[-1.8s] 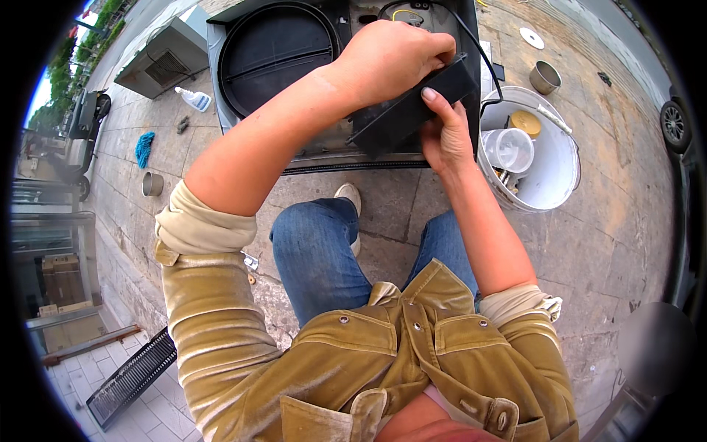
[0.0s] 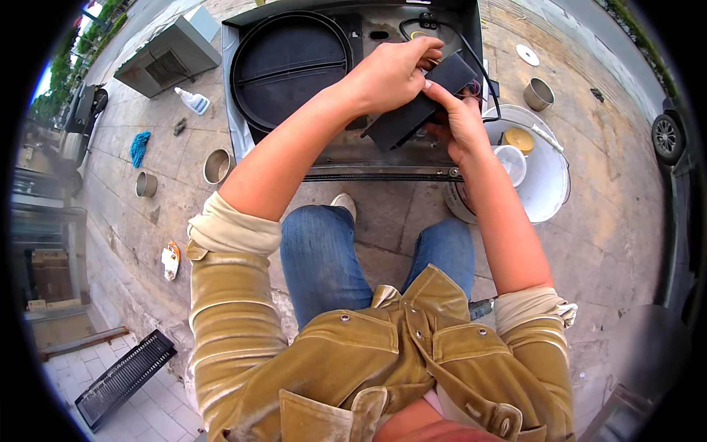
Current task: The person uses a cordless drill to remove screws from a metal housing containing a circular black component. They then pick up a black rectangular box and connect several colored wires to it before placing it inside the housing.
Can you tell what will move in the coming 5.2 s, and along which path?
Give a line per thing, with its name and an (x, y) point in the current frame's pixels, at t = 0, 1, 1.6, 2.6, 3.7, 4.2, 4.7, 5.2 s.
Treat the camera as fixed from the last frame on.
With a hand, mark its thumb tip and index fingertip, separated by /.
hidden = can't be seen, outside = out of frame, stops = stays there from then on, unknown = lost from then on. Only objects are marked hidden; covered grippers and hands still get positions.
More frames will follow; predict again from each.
bundle of colored wires: (470, 88) (435, 73) (420, 74) (421, 90) (428, 90) (434, 93) (443, 93) (443, 93)
left hand: (418, 74)/(439, 44) (409, 95)/(406, 53) (406, 69)/(402, 43) (389, 127)/(380, 89) (404, 132)/(392, 90) (409, 126)/(387, 76) (396, 120)/(382, 78) (395, 123)/(389, 80)
right hand: (426, 83)/(432, 80) (433, 86)/(442, 63) (425, 82)/(436, 83) (439, 104)/(446, 83) (426, 59)/(399, 37) (428, 56)/(403, 43) (428, 51)/(406, 32) (427, 43)/(396, 31)

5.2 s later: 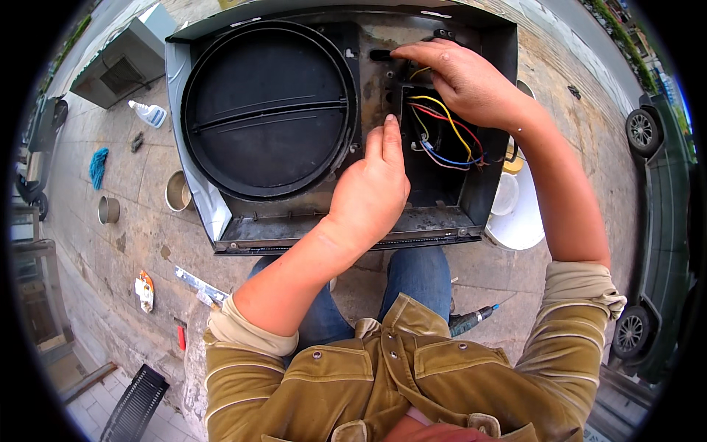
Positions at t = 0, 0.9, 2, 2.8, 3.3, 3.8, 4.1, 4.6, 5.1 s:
black rectangular box: (439, 141) (449, 146) (443, 146) (444, 145) (440, 154) (436, 157) (427, 155) (425, 162) (433, 161)
bundle of colored wires: (446, 131) (446, 131) (446, 131) (446, 131) (446, 131) (436, 154) (432, 154) (417, 167) (417, 167)
black power cord: hidden (488, 68) (490, 80) (502, 103) (504, 98) (507, 111) (502, 104) (503, 97) (496, 103)
left hand: (392, 171)/(388, 118) (399, 175)/(399, 120) (396, 173)/(393, 117) (400, 172)/(396, 110) (394, 175)/(396, 116) (390, 183)/(381, 123) (385, 183)/(374, 122) (382, 186)/(369, 126) (388, 184)/(375, 123)
right hand: (440, 71)/(401, 50) (479, 56)/(450, 32) (497, 34)/(480, 22) (432, 71)/(405, 63) (430, 71)/(408, 71) (421, 82)/(400, 82) (425, 60)/(409, 54) (449, 28)/(448, 15) (402, 50)/(416, 51)

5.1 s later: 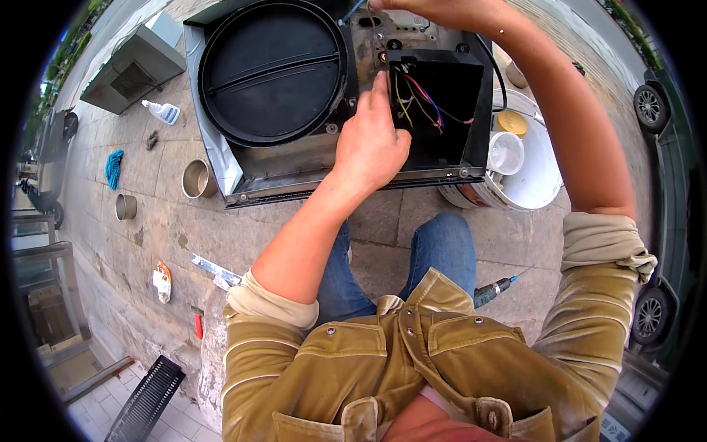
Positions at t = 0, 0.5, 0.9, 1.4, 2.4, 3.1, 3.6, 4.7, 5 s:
bundle of colored wires: (421, 101) (421, 101) (421, 101) (416, 89) (424, 55) (419, 101) stops
teal and black cordless drill: (490, 292) (490, 292) (490, 292) (490, 292) (490, 292) (490, 292) (490, 292) (499, 279) (500, 284)
black power cord: (489, 55) (504, 78) (492, 48) (494, 57) (499, 76) stops
left hand: (393, 129)/(376, 75) (403, 126)/(386, 74) (403, 129)/(383, 78) (402, 107)/(373, 71) (396, 99)/(376, 51) (376, 117)/(382, 84) (370, 140)/(378, 128) (329, 162)/(318, 167) (320, 158)/(306, 164)
right hand: (385, 3)/(399, 5) (404, 9)/(403, 8) outside (439, 50)/(438, 43) (405, 105)/(391, 88) (587, 207)/(597, 193) (453, 302)/(469, 292) (488, 282)/(489, 281) (490, 278)/(489, 279)

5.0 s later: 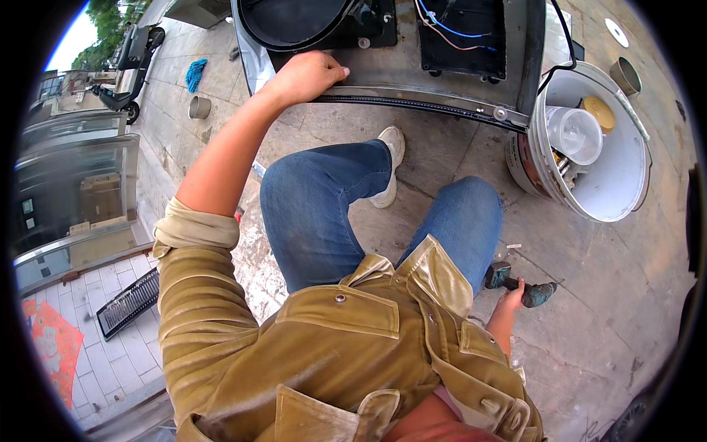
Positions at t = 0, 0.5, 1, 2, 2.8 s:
teal and black cordless drill: (524, 288) (520, 315) (555, 372) (464, 218) (422, 143)
left hand: (348, 71)/(338, 78) (342, 79)/(340, 76) (312, 67)/(328, 58) (320, 70)/(333, 69) (311, 79)/(314, 70)
right hand: (523, 279)/(522, 280) (543, 296)/(540, 294) (577, 359)/(593, 343) (478, 281)/(538, 207) (510, 243)/(529, 186)

